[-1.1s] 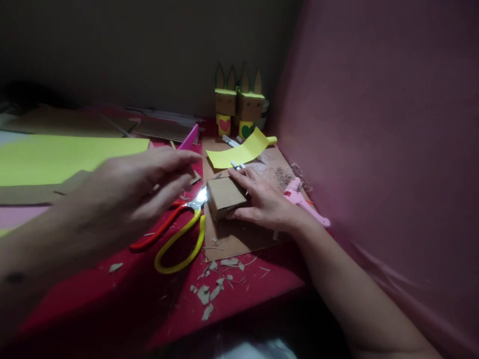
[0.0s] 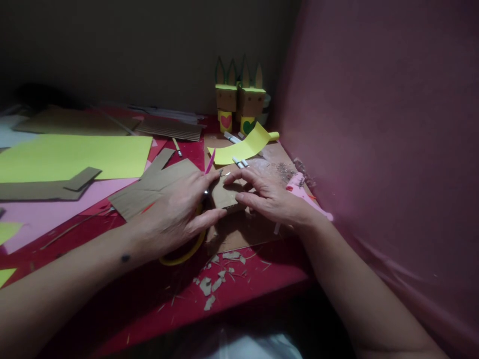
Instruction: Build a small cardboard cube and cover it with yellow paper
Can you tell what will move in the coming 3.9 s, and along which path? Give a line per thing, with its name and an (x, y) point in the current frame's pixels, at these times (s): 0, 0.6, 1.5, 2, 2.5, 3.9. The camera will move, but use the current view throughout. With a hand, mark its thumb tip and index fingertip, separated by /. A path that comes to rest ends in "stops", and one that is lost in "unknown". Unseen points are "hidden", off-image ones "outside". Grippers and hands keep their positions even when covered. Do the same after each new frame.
slim magenta craft knife: (210, 162) (212, 163) (212, 164) (213, 164) (213, 164) (192, 153)
left hand: (226, 205)/(230, 175) (226, 206)/(229, 175) (224, 204)/(228, 174) (224, 208)/(230, 175) (220, 209)/(227, 178) (207, 206)/(208, 174)
right hand: (236, 196)/(223, 190) (233, 195)/(226, 194) (230, 194)/(228, 194) (231, 198)/(227, 191) (225, 202)/(226, 191) (239, 220)/(229, 192)

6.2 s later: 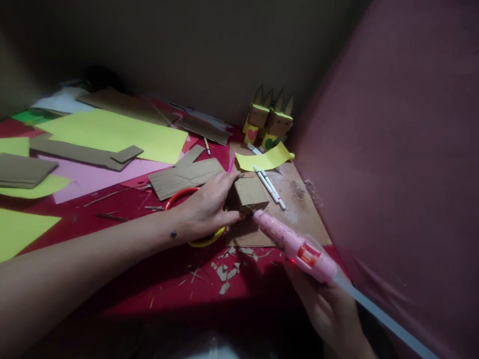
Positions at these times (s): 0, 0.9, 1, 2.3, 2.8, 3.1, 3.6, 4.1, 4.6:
pink hot glue gun: hidden hidden (300, 253) (308, 207) (316, 216) stops
slim magenta craft knife: (231, 163) (233, 163) (233, 163) (234, 161) (241, 169) (241, 170) (242, 170) (242, 169) (239, 171)
left hand: (239, 211)/(243, 177) (238, 211)/(245, 177) (238, 211)/(244, 177) (240, 210)/(247, 175) (242, 216)/(254, 181) stops

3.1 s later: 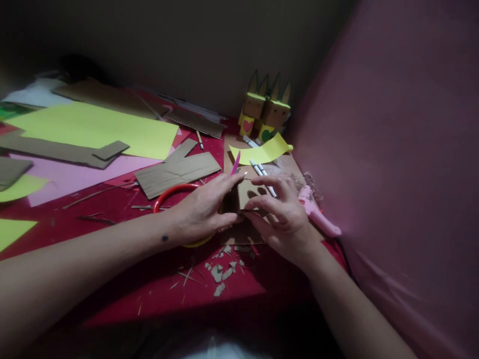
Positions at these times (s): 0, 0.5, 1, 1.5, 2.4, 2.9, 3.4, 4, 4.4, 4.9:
right hand: (251, 206)/(247, 212) (250, 207)/(246, 213) (250, 209)/(245, 216) (252, 210)/(244, 214) (264, 210)/(260, 212) (257, 209)/(249, 217) (256, 209)/(248, 216) (276, 216)/(275, 198) (320, 181)/(308, 191) (310, 177)/(309, 181)

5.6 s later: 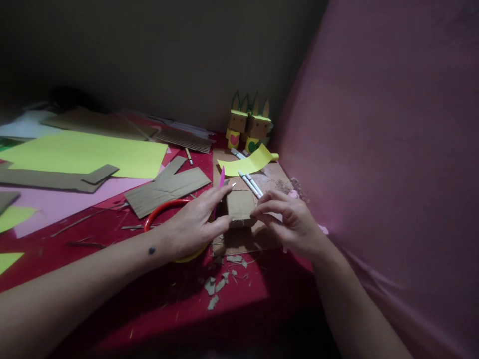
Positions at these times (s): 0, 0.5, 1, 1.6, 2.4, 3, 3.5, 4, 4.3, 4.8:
small cardboard cube: (240, 208) (241, 207) (230, 173) (222, 173) (210, 189) (211, 180) (215, 180) (216, 180) (215, 179) (220, 185)
slim magenta craft knife: (222, 178) (219, 175) (175, 137) (178, 174) (177, 184) (177, 196) stops
left hand: (230, 216)/(232, 185) (233, 209)/(236, 179) (180, 161)/(190, 158) (169, 185)/(176, 189) (202, 176)/(202, 168) (195, 165)/(206, 164) (205, 179)/(205, 162) (209, 193)/(208, 158) (214, 200)/(210, 154) (213, 211)/(217, 164)
right hand: (258, 212)/(251, 221) (246, 224)/(240, 185) (239, 171)/(243, 157) (232, 167)/(238, 161) (215, 185)/(226, 167) (217, 187)/(213, 172) (224, 189)/(219, 168) (229, 199)/(221, 164) (227, 202)/(218, 161) (226, 209)/(220, 159)

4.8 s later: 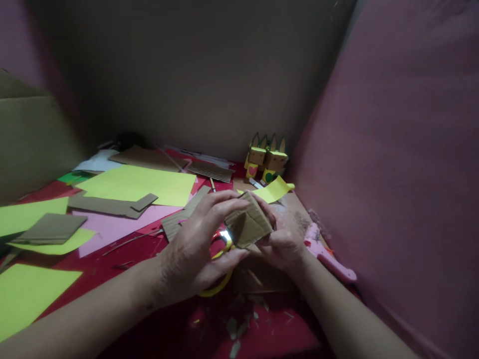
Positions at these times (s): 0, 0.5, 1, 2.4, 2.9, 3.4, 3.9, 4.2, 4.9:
small cardboard cube: (249, 220) (246, 220) (245, 225) (239, 234) (241, 236) (244, 217) (234, 204) (221, 195) (215, 208)
left hand: (243, 244)/(251, 205) (243, 241)/(245, 200) (243, 225)/(243, 207) (235, 246)/(240, 210) (231, 245)/(240, 213) unknown
right hand: (253, 243)/(247, 195) (251, 243)/(249, 194) (248, 222)/(238, 210) (235, 243)/(233, 215) (232, 235)/(230, 220) (240, 232)/(243, 197) (275, 200)/(266, 191) (272, 195)/(269, 206) (265, 200)/(266, 219)

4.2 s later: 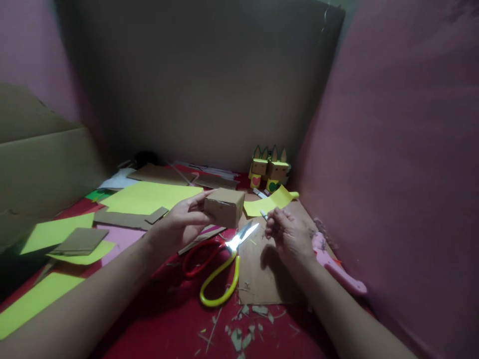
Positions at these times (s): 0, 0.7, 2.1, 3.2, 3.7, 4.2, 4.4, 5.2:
small cardboard cube: (225, 207) (220, 219) (244, 229) (249, 223) (254, 219) (251, 224) (250, 223) (242, 220)
left hand: (218, 219)/(223, 193) (203, 227)/(222, 198) (237, 240)/(242, 232) (237, 241)/(237, 212) (229, 214)/(228, 218) (234, 225)/(231, 215) (237, 245)/(237, 207) (236, 230)/(232, 204)
right hand: (272, 205)/(271, 216) (265, 211)/(268, 229) (254, 220)/(243, 222) (251, 231)/(259, 204) (267, 206)/(256, 212) (263, 215)/(261, 208) (254, 229)/(261, 205) (246, 237)/(253, 204)

